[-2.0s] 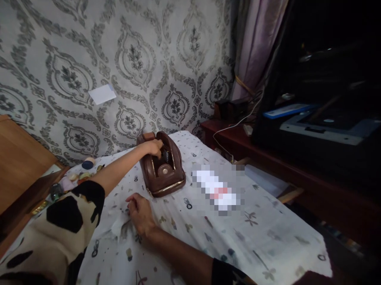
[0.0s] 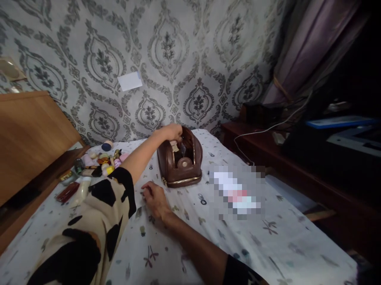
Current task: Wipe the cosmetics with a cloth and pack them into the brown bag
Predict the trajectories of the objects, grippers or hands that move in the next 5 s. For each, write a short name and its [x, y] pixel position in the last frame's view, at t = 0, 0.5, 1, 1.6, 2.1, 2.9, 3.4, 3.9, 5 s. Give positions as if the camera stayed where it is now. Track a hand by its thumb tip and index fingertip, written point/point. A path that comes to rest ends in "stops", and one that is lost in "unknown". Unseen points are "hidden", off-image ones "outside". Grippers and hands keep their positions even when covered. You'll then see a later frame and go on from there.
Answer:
frosted jar with gold lid: [69, 174] [69, 174] [69, 174] [93, 167] [146, 178] [136, 194] [129, 201] [131, 194] [144, 180]
white wiping cloth: [131, 203] [131, 203] [131, 203] [131, 203] [131, 203] [134, 207] hidden hidden [134, 190]
left hand: [179, 141]/[178, 138] [102, 164]/[105, 165] [73, 176]/[67, 172] [93, 166]/[92, 157] [143, 189]/[139, 168] [133, 197]/[135, 195] unknown
right hand: [146, 190]/[139, 190] [144, 188]/[141, 188] [144, 187]/[143, 188] [141, 184]/[140, 185] [157, 170]/[144, 180] [138, 180]/[137, 184] [130, 190]/[130, 190] [134, 186]/[138, 184] [141, 181]/[149, 174]

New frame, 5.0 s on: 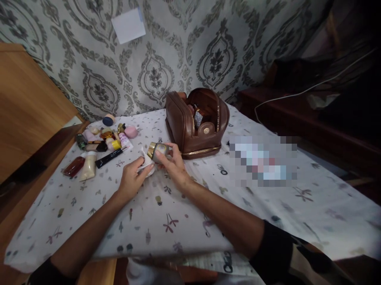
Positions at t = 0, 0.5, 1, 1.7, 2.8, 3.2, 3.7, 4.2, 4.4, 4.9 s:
frosted jar with gold lid: [158, 151] [153, 159] [144, 165] [147, 161] [150, 164] [146, 163] [143, 167] [155, 159] [154, 158] [148, 169]
white wiping cloth: [146, 162] [139, 162] [130, 154] hidden [143, 164] [139, 166] [144, 165] [148, 164] [151, 160] [144, 157]
left hand: [151, 164]/[143, 172] [141, 156]/[137, 165] [128, 147]/[127, 153] unknown
right hand: [155, 152]/[162, 145] [148, 166]/[152, 151] [142, 173]/[146, 156] [145, 166]/[150, 152] [147, 160]/[150, 156] [141, 171]/[146, 155] [140, 178]/[141, 158] [144, 170]/[150, 152] [147, 168]/[151, 156] [149, 154]/[146, 157]

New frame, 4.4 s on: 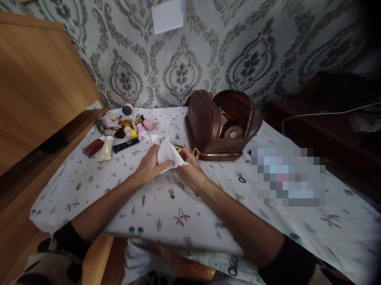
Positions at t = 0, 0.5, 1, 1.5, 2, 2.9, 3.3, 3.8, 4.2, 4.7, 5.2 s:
frosted jar with gold lid: [177, 152] [170, 161] [174, 154] [171, 160] [175, 159] [169, 152] [170, 153] [167, 158] [168, 155] [166, 155] [164, 156]
white wiping cloth: [168, 154] [161, 149] [168, 157] [166, 161] [166, 163] [158, 156] [158, 158] [155, 152] [161, 157] [154, 154] [152, 152]
left hand: [173, 160]/[167, 150] [163, 148]/[164, 154] [175, 162]/[173, 150] [174, 166]/[165, 156] [175, 172]/[172, 154] [167, 154]/[164, 151] [169, 159]/[168, 152] [160, 146]/[161, 153] [170, 165]/[166, 148] [162, 149]/[163, 156] [160, 142]/[159, 148]
right hand: [170, 160]/[172, 150] [173, 147]/[168, 150] [179, 142]/[169, 146] [173, 147]/[167, 153] [174, 144]/[168, 151] [172, 146]/[168, 153] [174, 145]/[168, 150] [166, 156]/[168, 153] [170, 147]/[165, 153] [165, 159]/[166, 149] [161, 162]/[166, 150]

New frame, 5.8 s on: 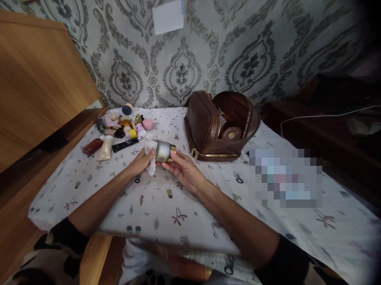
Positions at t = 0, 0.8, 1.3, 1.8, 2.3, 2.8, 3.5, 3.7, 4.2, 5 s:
frosted jar with gold lid: [165, 152] [166, 147] [168, 148] [170, 150] [168, 152] [166, 151] [176, 141] [185, 133] [250, 95] [224, 121]
white wiping cloth: [150, 155] [151, 153] [155, 149] [156, 145] hidden hidden [154, 157] stops
left hand: [155, 149]/[156, 161] [163, 156]/[158, 163] [160, 145]/[157, 160] [158, 154]/[153, 154] [163, 164]/[160, 137] [168, 163]/[169, 147] [179, 149]/[183, 133] [187, 141]/[188, 129] [259, 100]/[248, 91] [221, 131]/[219, 122]
right hand: [169, 151]/[167, 152] [164, 159]/[172, 141] unknown

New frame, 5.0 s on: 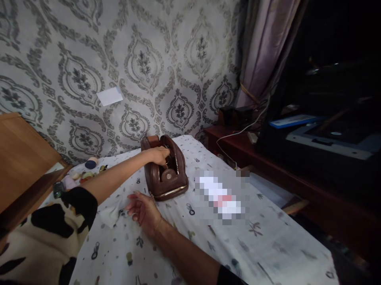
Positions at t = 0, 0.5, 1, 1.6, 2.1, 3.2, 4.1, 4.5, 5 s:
white wiping cloth: [113, 212] [113, 212] [113, 212] hidden hidden [124, 205] [99, 218] [105, 217] hidden
foundation bottle with black cap: [73, 196] [73, 196] [73, 196] [73, 196] [73, 196] [73, 196] [76, 196] [71, 189] [112, 199]
right hand: [135, 189]/[129, 198] [135, 189]/[129, 198] [136, 189]/[130, 197] [135, 189]/[130, 197] [135, 190]/[129, 198] [123, 204]/[123, 205] [106, 214]/[110, 216] [110, 211]/[113, 215] [105, 221]/[110, 209]

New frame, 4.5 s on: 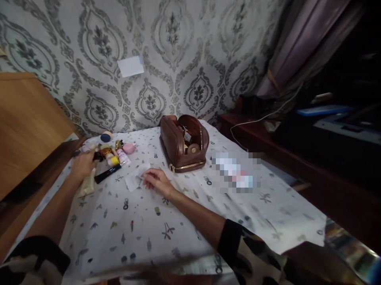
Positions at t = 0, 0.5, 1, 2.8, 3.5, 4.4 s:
white wiping cloth: [136, 179] hidden hidden [144, 167] [134, 174] [146, 184]
foundation bottle with black cap: [94, 156] [140, 166] [142, 171] [150, 173] [147, 174] hidden
left hand: [99, 159]/[97, 157] [146, 170]/[144, 166] [145, 169]/[145, 165] [143, 162]/[146, 157] [134, 165]/[137, 160] [150, 178]/[151, 173]
right hand: [141, 175]/[142, 179] [137, 182]/[139, 174] [136, 183]/[141, 174] [150, 164]/[150, 175] [142, 171]/[143, 176] unknown

